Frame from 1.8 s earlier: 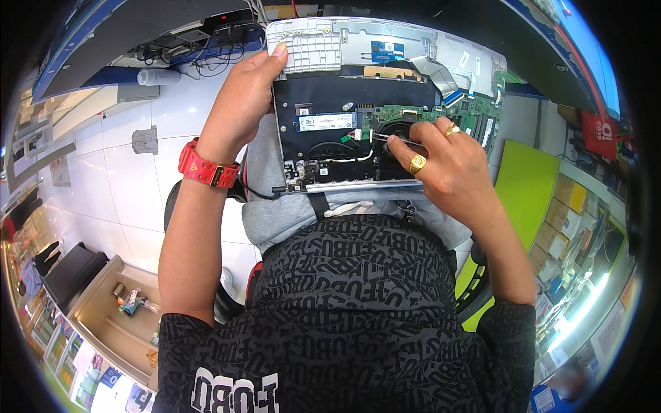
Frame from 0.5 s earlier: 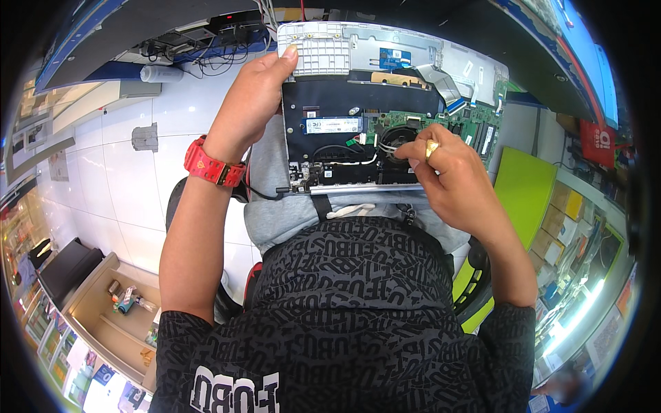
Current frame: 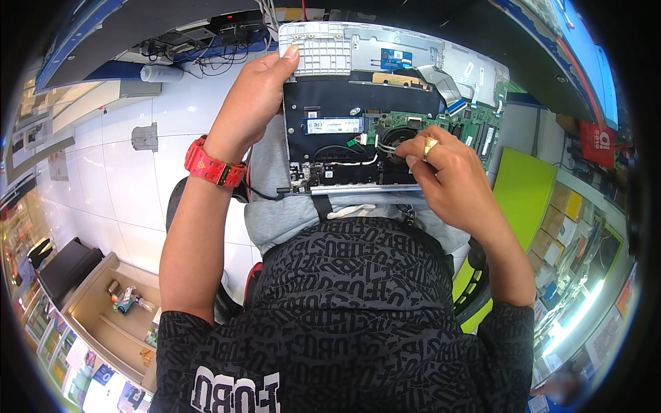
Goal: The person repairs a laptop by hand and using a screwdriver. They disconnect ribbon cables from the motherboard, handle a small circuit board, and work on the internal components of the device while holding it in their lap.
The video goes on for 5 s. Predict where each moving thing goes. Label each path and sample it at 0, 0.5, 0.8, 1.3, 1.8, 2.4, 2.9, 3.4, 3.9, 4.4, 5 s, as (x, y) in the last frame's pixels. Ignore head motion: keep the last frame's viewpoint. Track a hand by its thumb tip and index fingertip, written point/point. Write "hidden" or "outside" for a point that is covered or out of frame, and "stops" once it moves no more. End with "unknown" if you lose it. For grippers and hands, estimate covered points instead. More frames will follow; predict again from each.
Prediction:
metal tweezers: (395, 151) (398, 147) (398, 147) (398, 147) (398, 147) (398, 146) (398, 147) (398, 148) (398, 148) (398, 148) (497, 82)
right hand: (418, 159)/(405, 153) (418, 152)/(409, 146) (418, 149)/(409, 144) (418, 149)/(409, 144) (418, 150)/(409, 145) (418, 152)/(411, 143) (418, 150)/(409, 145) (418, 153)/(409, 143) (418, 151)/(409, 146) (418, 154)/(408, 148) (505, 97)/(499, 73)

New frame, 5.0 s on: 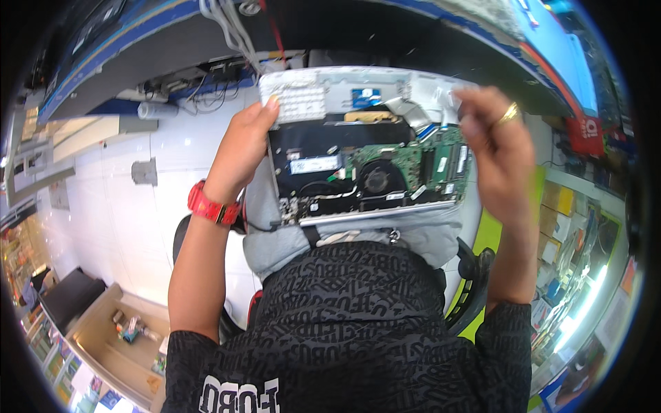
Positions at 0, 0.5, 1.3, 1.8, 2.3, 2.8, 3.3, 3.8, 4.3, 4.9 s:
RAM stick: (461, 159) (461, 159) (461, 159) (461, 159) (461, 159) (461, 159) (463, 162) (463, 162) (464, 164) (468, 174)
left hand: (276, 100)/(291, 105) (271, 97)/(289, 102) (257, 93)/(273, 97) (249, 99)/(262, 98) (250, 98)/(266, 97) (251, 98)/(265, 98) (255, 98)/(271, 98) (256, 101)/(272, 101) (262, 95)/(279, 99) (262, 99)/(279, 100)
right hand: (464, 118)/(455, 98) outside (466, 174)/(464, 166) (462, 175)/(458, 171) (461, 175)/(458, 173) (450, 180)/(452, 169) (462, 158)/(464, 147) (462, 143)/(456, 140) (460, 161)/(460, 164) (462, 179)/(462, 180)

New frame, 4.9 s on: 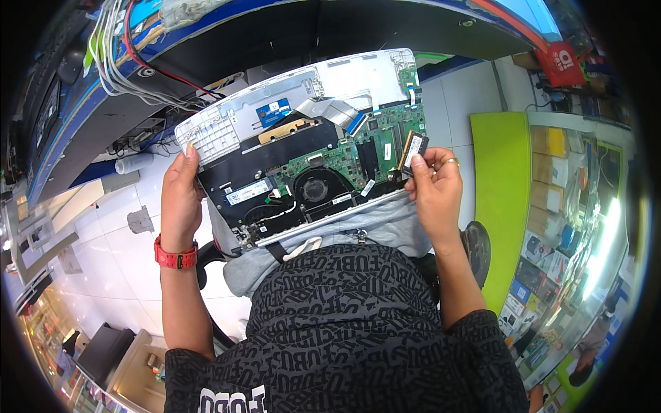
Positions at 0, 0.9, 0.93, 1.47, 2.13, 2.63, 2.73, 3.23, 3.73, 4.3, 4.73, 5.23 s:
RAM stick: (414, 152) (389, 143) (389, 143) (388, 144) stops
left hand: (190, 145)/(211, 137) (187, 145)/(209, 138) (186, 145)/(209, 138) (185, 145)/(208, 137) (187, 147)/(208, 139) (186, 149)/(206, 140) (186, 149)/(205, 140) (193, 142)/(217, 136) (198, 141)/(222, 135) (235, 204)/(235, 211) (246, 217)/(239, 218) (213, 154)/(222, 157)
right hand: (415, 156)/(418, 157) (380, 161)/(395, 156) (382, 159)/(401, 149) (377, 157)/(425, 130) (377, 156)/(424, 130) (395, 155)/(422, 128) (409, 156)/(422, 132) (423, 158)/(429, 137) (435, 147)/(427, 138) (433, 142)/(421, 140) (431, 141)/(420, 140) (417, 150)/(423, 137)

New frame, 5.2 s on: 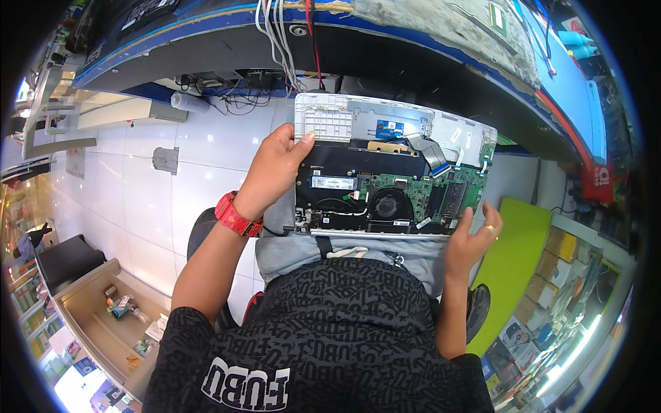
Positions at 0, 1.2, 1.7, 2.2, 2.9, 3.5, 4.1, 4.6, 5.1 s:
small green circuit board with white ribbon cable: hidden hidden hidden outside (343, 171) (340, 174) (347, 174) (294, 208) (298, 222)
left hand: (313, 134)/(315, 140) (316, 139)/(307, 151) (318, 140)/(302, 155) (314, 143)/(307, 139) (326, 173)/(323, 172) (325, 174)/(322, 173) (313, 159)/(318, 178) (301, 170)/(311, 189) (307, 201)/(305, 208)
right hand: (469, 210)/(477, 202) outside outside outside (340, 192)/(341, 156) (337, 192)/(340, 158) (346, 190)/(350, 154) (311, 209)/(304, 190) (409, 211)/(415, 200)

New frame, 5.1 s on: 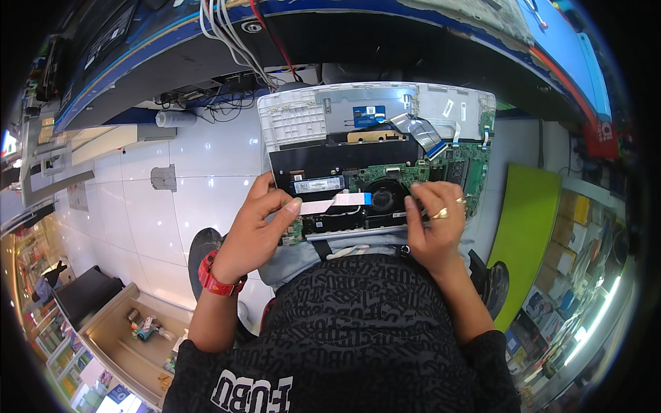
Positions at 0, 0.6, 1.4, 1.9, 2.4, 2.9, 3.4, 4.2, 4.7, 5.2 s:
open silver laptop: (379, 163) (381, 163) (380, 162) (381, 162) (379, 162) (379, 161) (378, 162) (376, 161) (400, 159) (384, 156)
small green circuit board with white ribbon cable: (291, 229) (293, 232) (295, 239) (297, 240) (297, 241) (299, 241) (298, 239) (312, 220) (331, 213) (345, 205)
left hand: (297, 206)/(297, 213) (295, 212)/(293, 213) (296, 214)/(298, 215) (298, 215)/(301, 217) (299, 216)/(301, 218) (303, 216)/(303, 220) (302, 216)/(303, 217) (313, 213)/(302, 216) (301, 213)/(287, 188) (329, 214)/(341, 194)
right hand: (409, 199)/(413, 188) (368, 227)/(363, 209) (364, 217)/(361, 197) (364, 216)/(360, 198) (358, 208)/(353, 191) (354, 209)/(352, 193) (362, 209)/(357, 191) (363, 228)/(364, 208) (352, 219)/(353, 209) (356, 214)/(356, 200)

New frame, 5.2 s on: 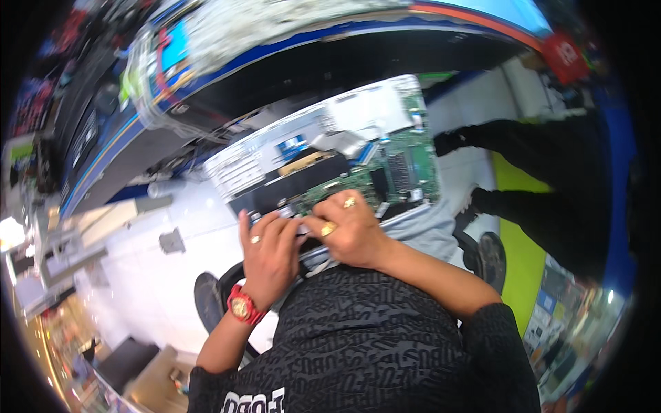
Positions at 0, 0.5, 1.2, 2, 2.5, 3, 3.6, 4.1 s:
right hand: (314, 234)/(307, 222) (334, 212)/(327, 191) (349, 209)/(344, 191) (349, 211)/(345, 192) (346, 216)/(341, 199) (326, 242)/(319, 223) stops

